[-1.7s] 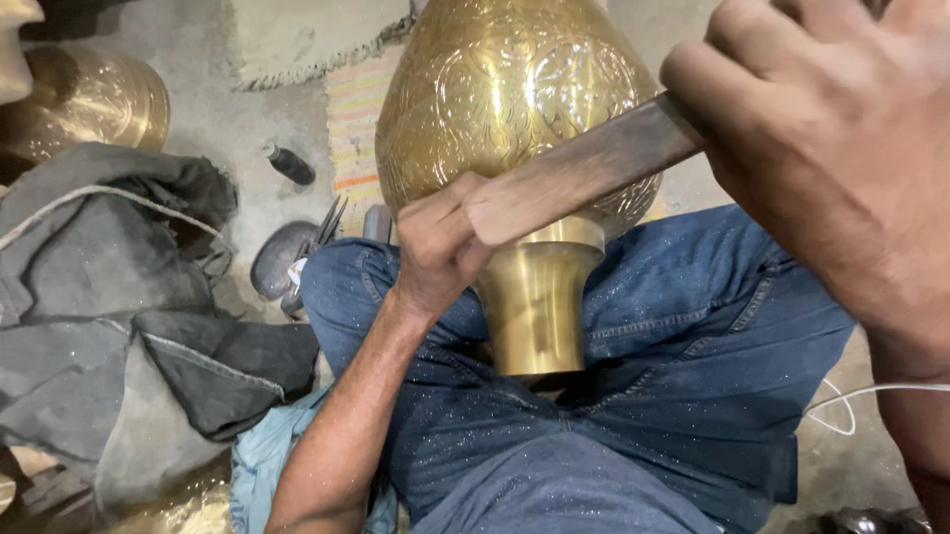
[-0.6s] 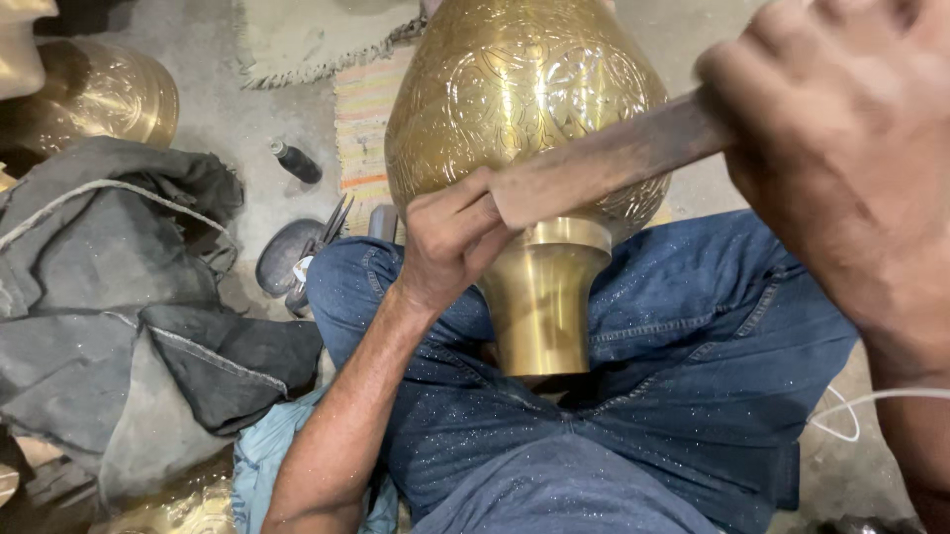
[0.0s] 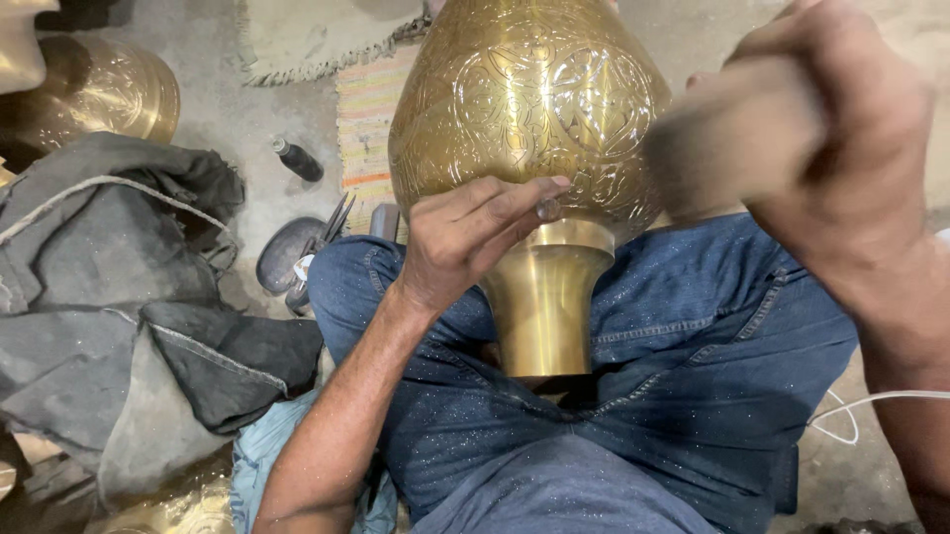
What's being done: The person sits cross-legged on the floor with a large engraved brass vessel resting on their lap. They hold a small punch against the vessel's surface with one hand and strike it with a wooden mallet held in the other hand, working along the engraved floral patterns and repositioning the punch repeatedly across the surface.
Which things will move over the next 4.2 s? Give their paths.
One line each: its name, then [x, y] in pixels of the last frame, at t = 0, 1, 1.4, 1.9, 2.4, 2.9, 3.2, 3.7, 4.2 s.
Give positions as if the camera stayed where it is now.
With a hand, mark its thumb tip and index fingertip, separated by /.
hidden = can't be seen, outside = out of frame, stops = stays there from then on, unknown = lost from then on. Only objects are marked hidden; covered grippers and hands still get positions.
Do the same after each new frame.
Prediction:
wooden bar mallet: [750, 131] [816, 93] [672, 148] [673, 133] [672, 130] [684, 136] [711, 106] [842, 60] [811, 43]
small metal punch: [548, 208] [548, 205] hidden hidden hidden hidden hidden [556, 193] [556, 191]
right hand: [719, 116]/[741, 97] [700, 105]/[716, 74] [697, 113]/[725, 94] [721, 129]/[731, 95] [710, 133]/[722, 84] [724, 135]/[721, 93] [757, 120]/[751, 92] [715, 91]/[723, 62] [683, 91]/[699, 61]

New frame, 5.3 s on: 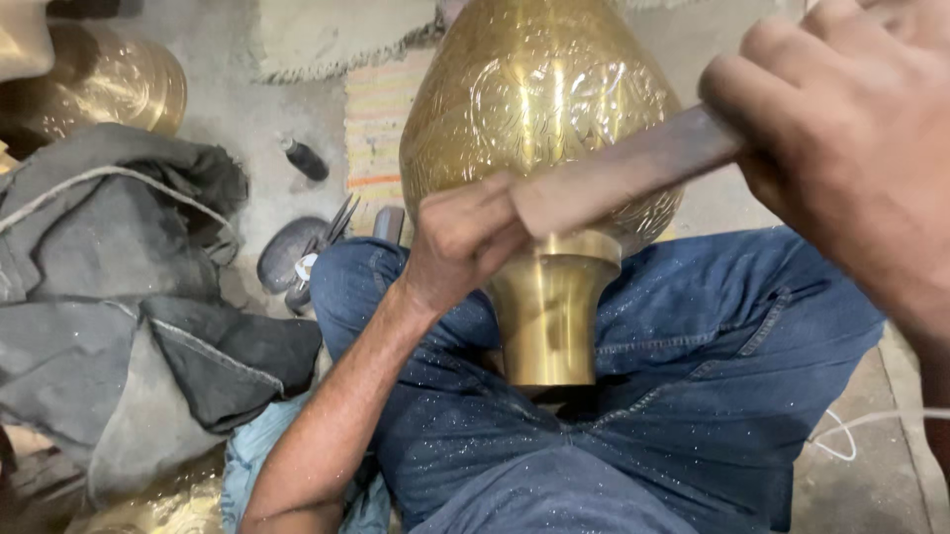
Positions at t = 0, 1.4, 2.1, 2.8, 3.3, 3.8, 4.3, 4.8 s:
wooden bar mallet: [683, 145] [727, 142] [728, 145] [742, 143] [754, 133] [762, 137] [739, 130] [740, 117]
small metal punch: hidden [558, 211] hidden hidden [574, 204] stops
left hand: [550, 225]/[550, 181] [562, 225]/[564, 182] [555, 227]/[557, 192] [547, 228]/[541, 201] [546, 227]/[543, 197] [551, 229]/[550, 191] stops
right hand: [724, 121]/[732, 102] [736, 158]/[740, 109] [759, 142]/[785, 107] [796, 146]/[791, 120] [776, 145]/[785, 112] [757, 136]/[778, 117] [744, 125]/[764, 101] [717, 148]/[742, 87]

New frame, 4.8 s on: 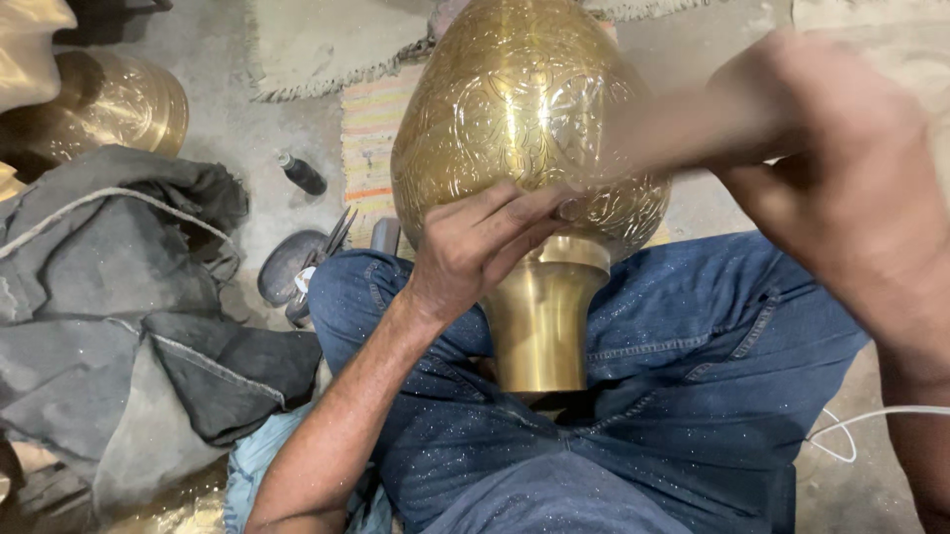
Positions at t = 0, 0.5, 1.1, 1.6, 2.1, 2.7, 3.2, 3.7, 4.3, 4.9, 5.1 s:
wooden bar mallet: [720, 122] [694, 142] [699, 148] [684, 152] [689, 154] [714, 142] [693, 140] [808, 81] [720, 138] [702, 169] [704, 161]
left hand: [543, 234]/[544, 196] [541, 237]/[540, 198] [547, 229]/[545, 191] [542, 226]/[535, 188] [550, 226]/[545, 185] [550, 226]/[545, 188] [557, 222]/[555, 178] [554, 222]/[558, 180] [559, 216]/[564, 174] [553, 217]/[556, 183] [563, 220]/[572, 173]
right hand: [699, 152]/[720, 93] [702, 148]/[735, 89] [704, 141]/[719, 102] [732, 140]/[733, 103] [720, 150]/[728, 108] [735, 131]/[741, 99] [729, 125]/[753, 110] [727, 134]/[744, 113] [723, 144]/[738, 119] [733, 152]/[745, 134] [728, 142]/[745, 124]

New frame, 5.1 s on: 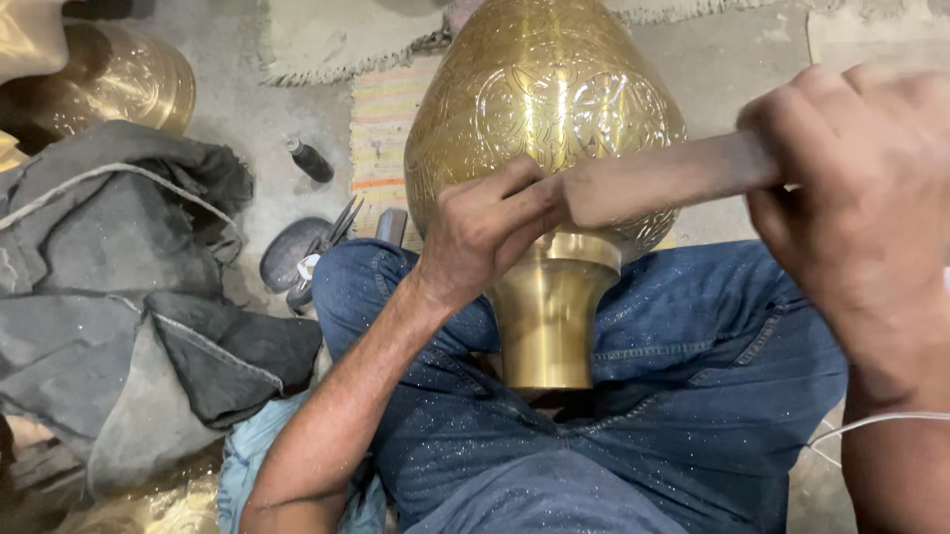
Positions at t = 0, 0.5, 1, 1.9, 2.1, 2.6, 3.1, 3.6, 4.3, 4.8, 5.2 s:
wooden bar mallet: [720, 166] [740, 159] [770, 152] [765, 115] [890, 110] [774, 153] [875, 138] [822, 141] [826, 146] [865, 150] [815, 189]
small metal punch: hidden hidden [593, 188] [597, 182] [601, 180] [604, 181] [612, 178] [617, 176] [621, 175] [626, 176] [630, 182]
left hand: [573, 219]/[586, 172] [572, 212]/[591, 170] [575, 216]/[592, 167] [575, 211]/[598, 165] [577, 211]/[600, 162] [582, 208]/[610, 157] [586, 206]/[618, 155] [592, 204]/[626, 153] [590, 204]/[629, 154] [594, 204]/[632, 160] [593, 203]/[641, 166]
right hand: [745, 149]/[763, 132] [769, 160]/[771, 133] [758, 157]/[774, 124] [782, 152]/[815, 119] [825, 127]/[852, 103] [773, 129]/[792, 121] [831, 91]/[846, 90] [813, 138]/[829, 124] [780, 158]/[799, 150] [793, 150]/[811, 144] [798, 144]/[819, 147]

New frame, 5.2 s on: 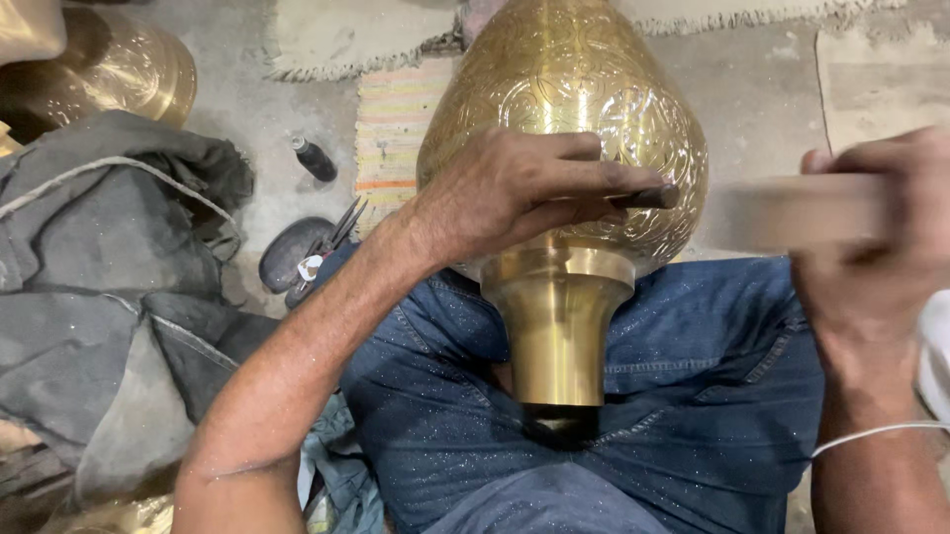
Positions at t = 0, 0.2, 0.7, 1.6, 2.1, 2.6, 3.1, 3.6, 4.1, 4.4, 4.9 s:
wooden bar mallet: [831, 212] [801, 203] [802, 233] [776, 210] [741, 180] [748, 143] [752, 52] outside outside [718, 44] [725, 32]
small metal punch: [646, 197] [644, 200] [652, 211] [615, 226] [445, 211] [539, 178] [564, 139] [562, 140] [564, 136] [568, 147] [570, 144]
left hand: [606, 217]/[658, 182] [604, 218]/[660, 183] [608, 228]/[666, 193] [583, 230]/[633, 197] [471, 214]/[436, 175] [562, 189]/[535, 148] [578, 168]/[563, 136] [580, 169]/[564, 134] [578, 167]/[563, 132] [581, 167]/[567, 144] [579, 166]/[566, 136]
right hand: [816, 166]/[837, 170] [784, 175]/[812, 175] [801, 187]/[821, 187] [767, 172]/[785, 157] [759, 188]/[772, 163] [754, 165]/[766, 125] [756, 89]/[753, 13] [749, 14]/outside [750, 31]/outside [758, 50]/[754, 6] [767, 34]/[776, 25]

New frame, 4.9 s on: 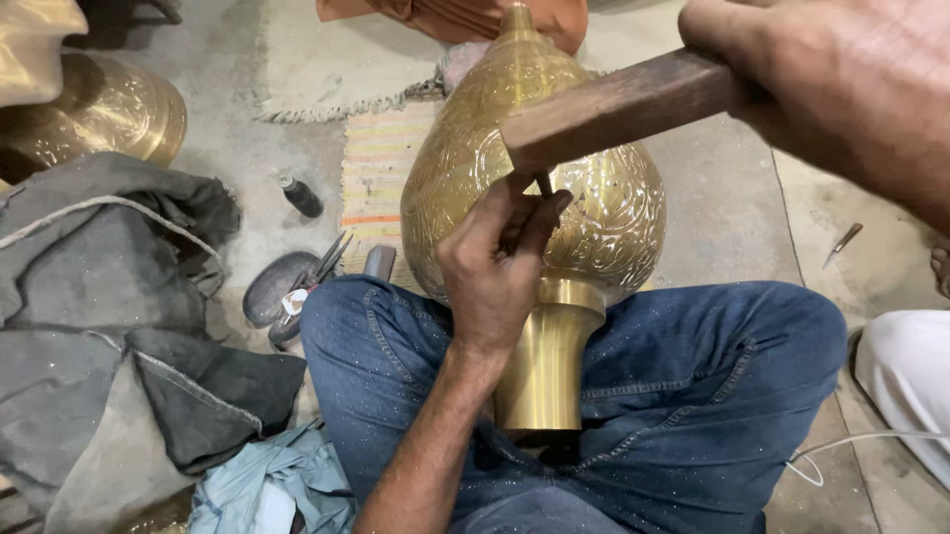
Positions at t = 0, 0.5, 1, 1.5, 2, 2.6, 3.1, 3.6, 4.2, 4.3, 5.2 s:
wooden bar mallet: [675, 88] [669, 88] [674, 93] [675, 98] [674, 100] [683, 110] [687, 131] [682, 119] [741, 62] [689, 121] [647, 77]
small metal punch: [543, 184] [543, 181] [545, 182] [545, 182] [545, 178] [548, 184] [545, 198] [552, 188] [558, 177] [557, 194] [512, 218]
left hand: [552, 204]/[539, 177] [557, 206]/[542, 184] [556, 204]/[543, 176] [556, 206]/[544, 173] [554, 206]/[542, 182] [558, 207]/[545, 168] [555, 202]/[548, 164] [558, 209]/[551, 170] [558, 212]/[552, 173] [557, 214]/[553, 177] [534, 227]/[510, 197]
right hand: [711, 90]/[718, 83] [705, 80]/[713, 75] [707, 89]/[716, 73] [724, 99]/[721, 80] [733, 102]/[723, 77] [705, 94]/[719, 86] [707, 140]/[726, 122] [726, 133]/[732, 89] [701, 122]/[723, 88] [706, 136]/[722, 92] [698, 79]/[712, 67]

